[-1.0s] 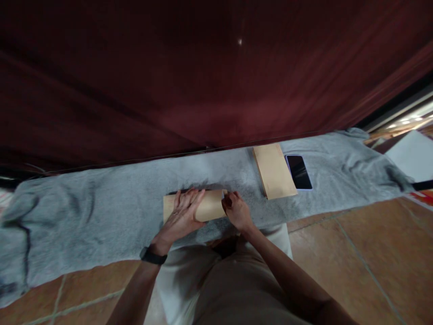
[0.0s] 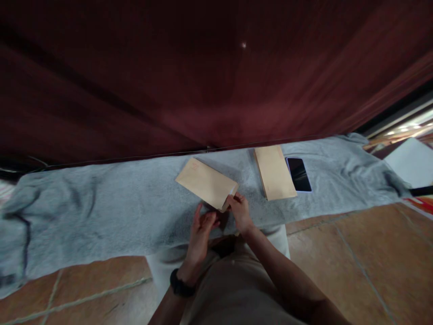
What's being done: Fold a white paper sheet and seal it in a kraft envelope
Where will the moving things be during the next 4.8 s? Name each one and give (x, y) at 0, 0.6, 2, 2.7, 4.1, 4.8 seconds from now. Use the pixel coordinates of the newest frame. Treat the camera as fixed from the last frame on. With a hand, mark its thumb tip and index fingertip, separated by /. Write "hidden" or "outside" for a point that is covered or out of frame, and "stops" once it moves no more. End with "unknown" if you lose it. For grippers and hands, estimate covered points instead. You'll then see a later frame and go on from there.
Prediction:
left hand: (211, 214)/(202, 204) (208, 213)/(197, 198) (200, 219)/(206, 208) (215, 190)/(214, 177) (208, 220)/(209, 207) (201, 214)/(206, 207)
right hand: (226, 197)/(224, 197) (218, 212)/(219, 216) (216, 210)/(210, 205) (220, 208)/(211, 202) (218, 212)/(211, 206) (219, 207)/(214, 206)

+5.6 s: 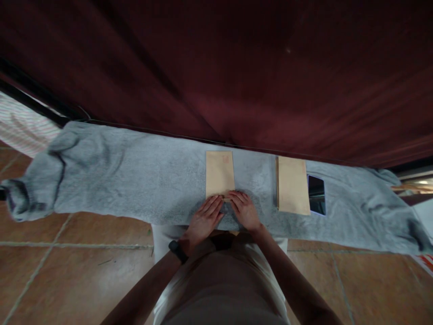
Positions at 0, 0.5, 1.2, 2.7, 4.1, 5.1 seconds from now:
left hand: (222, 214)/(225, 202) (217, 218)/(222, 203) (216, 217)/(218, 201) (210, 198)/(204, 184) (219, 202)/(217, 189) (241, 203)/(244, 189)
right hand: (231, 202)/(225, 197) (215, 218)/(214, 201) (220, 217)/(222, 200) (226, 214)/(230, 197) (232, 207)/(224, 209) (222, 217)/(219, 209)

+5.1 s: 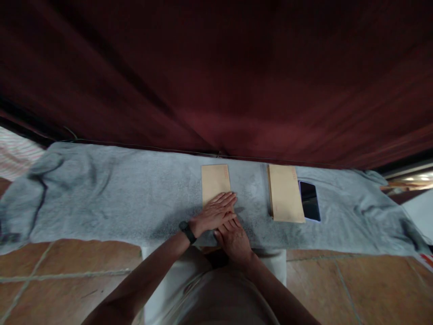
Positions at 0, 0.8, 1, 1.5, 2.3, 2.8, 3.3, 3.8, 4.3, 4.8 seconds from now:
left hand: (235, 216)/(237, 201) (229, 184)/(229, 172) (228, 192)/(230, 181) (223, 221)/(228, 206) (218, 241)/(218, 219) (229, 240)/(229, 219) (227, 239)/(228, 219) (228, 239)/(229, 220) (222, 235)/(223, 218) (209, 224)/(216, 216)
right hand: (216, 233)/(213, 224) (216, 231)/(212, 217) (216, 231)/(212, 218) (216, 232)/(213, 221) (230, 229)/(225, 215) (227, 204)/(223, 193) (226, 182)/(224, 173) (224, 191)/(221, 182) (232, 230)/(227, 216) (231, 225)/(226, 213)

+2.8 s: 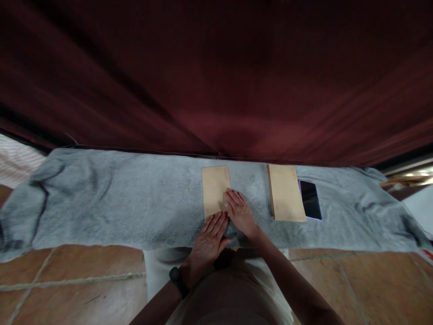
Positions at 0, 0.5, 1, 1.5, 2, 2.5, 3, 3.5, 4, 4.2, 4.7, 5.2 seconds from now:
kraft envelope: (217, 192) (218, 192) (218, 192) (217, 192) (218, 192) (218, 193) (218, 189) (229, 175) (212, 189) (216, 186) (222, 189) (225, 190)
left hand: (231, 241)/(230, 220) (229, 240)/(230, 220) (230, 240)/(230, 221) (224, 236)/(224, 219) (210, 225)/(217, 217) (208, 226)/(219, 214) (207, 221)/(218, 211) (206, 207)/(197, 192) (228, 217)/(225, 215) (227, 216)/(225, 209) (223, 214)/(217, 198) (213, 212)/(213, 197)
right hand: (227, 205)/(224, 194) (226, 183)/(224, 175) (224, 192)/(222, 183) (234, 231)/(229, 217) (233, 226)/(228, 214) (229, 223)/(225, 211) (233, 214)/(224, 204) (247, 201)/(243, 200) (225, 218)/(221, 219) (222, 221)/(218, 227) (223, 226)/(217, 229) (226, 233)/(221, 219)

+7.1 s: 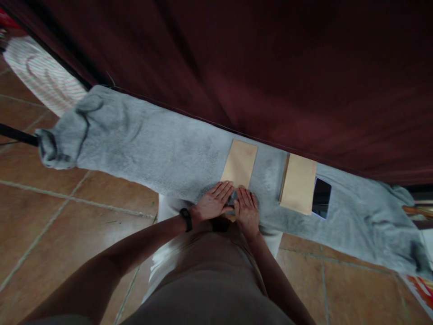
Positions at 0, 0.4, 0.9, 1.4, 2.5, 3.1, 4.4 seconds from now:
left hand: (232, 209)/(234, 190) (230, 208)/(232, 189) (226, 200)/(232, 186) (234, 202)/(242, 190) (230, 200)/(238, 189) (226, 182)/(230, 167) (228, 178)/(232, 165)
right hand: (236, 202)/(236, 189) (240, 203)/(241, 190) (233, 200)/(234, 188) (240, 201)/(241, 188) (239, 200)/(240, 188) (243, 193)/(247, 183) (262, 185)/(266, 174)

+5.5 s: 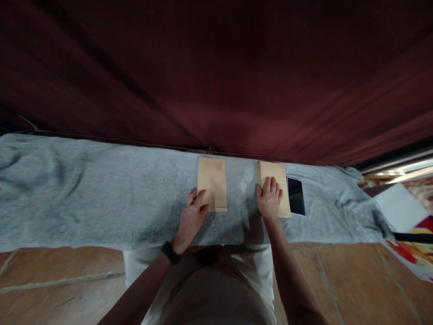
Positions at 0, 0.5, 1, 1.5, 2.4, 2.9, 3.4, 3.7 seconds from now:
left hand: (206, 205)/(205, 192) (205, 206)/(204, 192) (206, 206)/(204, 193) (214, 230)/(214, 213) (211, 229)/(213, 212) (210, 228)/(213, 212) (206, 228)/(208, 212) (208, 227)/(210, 211)
right hand: (260, 188)/(269, 178) (253, 191)/(260, 179) (215, 225)/(211, 210) (219, 226)/(214, 211) (216, 228)/(212, 212) (218, 226)/(215, 211) (219, 225)/(218, 209) (222, 225)/(222, 209)

